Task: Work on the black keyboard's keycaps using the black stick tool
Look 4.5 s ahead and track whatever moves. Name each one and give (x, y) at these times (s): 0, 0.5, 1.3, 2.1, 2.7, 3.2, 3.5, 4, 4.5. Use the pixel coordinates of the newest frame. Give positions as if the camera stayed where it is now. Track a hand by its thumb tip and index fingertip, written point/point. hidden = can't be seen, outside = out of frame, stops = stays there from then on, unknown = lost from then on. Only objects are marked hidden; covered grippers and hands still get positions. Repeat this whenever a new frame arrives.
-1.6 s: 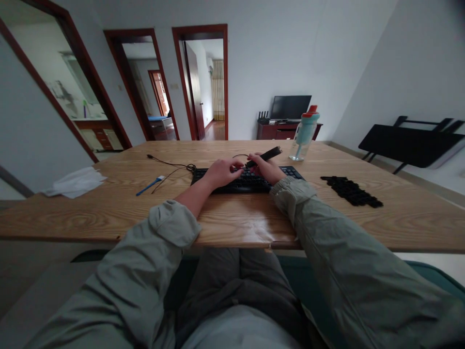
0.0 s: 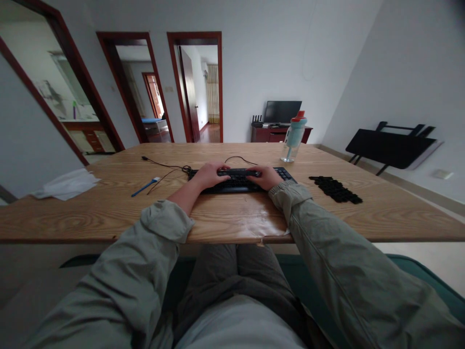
black stick tool: (240, 173) (238, 172) (237, 171) (259, 157) (263, 158) (240, 148) (246, 156) (258, 164) (260, 167)
left hand: (229, 178)/(230, 170) (225, 173)/(227, 169) (224, 174)/(226, 169) (258, 175)/(255, 173) (259, 176)/(256, 174) (239, 163)/(238, 160) (242, 168)/(246, 165) (214, 163)/(215, 162) (197, 171)/(198, 168)
right hand: (247, 177)/(245, 171) (250, 178)/(247, 172) (248, 174)/(246, 171) (264, 136)/(262, 142) (271, 137)/(266, 143) (252, 158)/(253, 157) (241, 172)/(242, 169) (245, 163)/(243, 165) (242, 166)/(244, 171)

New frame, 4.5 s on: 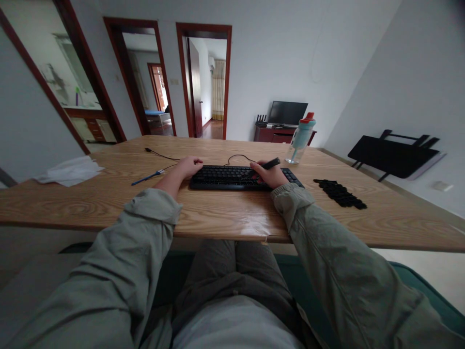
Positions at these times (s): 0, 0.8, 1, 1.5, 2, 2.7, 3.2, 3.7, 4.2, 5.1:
black stick tool: (267, 166) (261, 170) (262, 170) (262, 168) (265, 167) (266, 167) (265, 168) (262, 163) (258, 161) (261, 166)
right hand: (249, 164)/(250, 169) (247, 172)/(248, 168) (250, 175)/(248, 169) (249, 169)/(246, 169) (251, 166)/(247, 169) (252, 165)/(248, 170) (250, 167)/(248, 171) (250, 164)/(253, 170) (247, 163)/(247, 169) (247, 167)/(247, 172)

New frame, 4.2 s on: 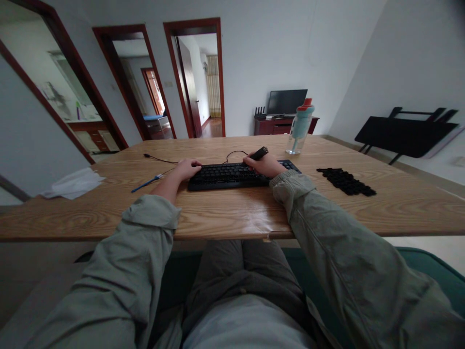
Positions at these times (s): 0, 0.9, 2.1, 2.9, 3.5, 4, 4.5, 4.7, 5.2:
left hand: (200, 168)/(202, 167) (200, 168)/(202, 167) (238, 173)/(245, 160) (239, 173)/(240, 167) (237, 170)/(239, 167) (238, 171)/(239, 168) (243, 177)/(241, 167) (241, 176)/(240, 167) (235, 170)/(236, 165)

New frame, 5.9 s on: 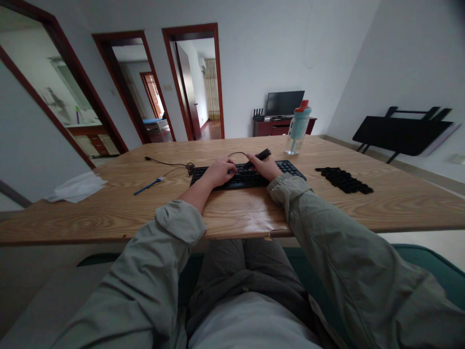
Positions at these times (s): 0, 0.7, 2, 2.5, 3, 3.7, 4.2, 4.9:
black stick tool: (258, 158) (256, 157) (250, 171) (248, 161) (246, 157) (244, 153) (245, 155) (249, 158)
right hand: (247, 155)/(252, 165) (245, 159)/(249, 165) (239, 173)/(243, 174) (237, 168)/(241, 170) (238, 166)/(243, 169) (237, 162)/(241, 166) (238, 164)/(241, 166) (237, 167)/(242, 170)

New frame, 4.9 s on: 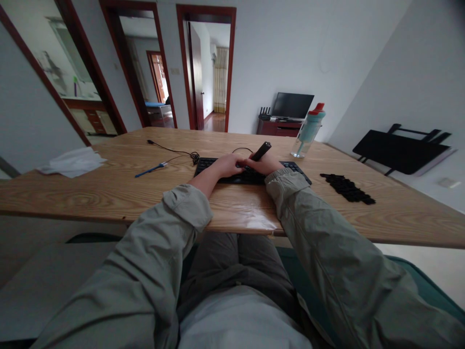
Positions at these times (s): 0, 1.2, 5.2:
left hand: (243, 170)/(247, 169) (244, 171)/(244, 170) (235, 172)/(233, 163)

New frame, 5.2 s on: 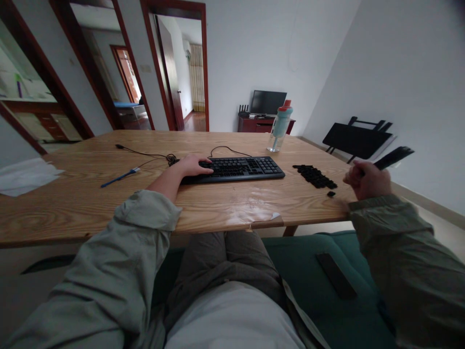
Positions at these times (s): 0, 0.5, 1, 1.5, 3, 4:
black stick tool: hidden (351, 189) (343, 190) (341, 187) (261, 129) (235, 155)
left hand: (212, 171)/(211, 163) (212, 171)/(210, 163) (212, 172)/(210, 163) (213, 172)/(210, 164) (191, 160)/(192, 159) (214, 170)/(212, 165)

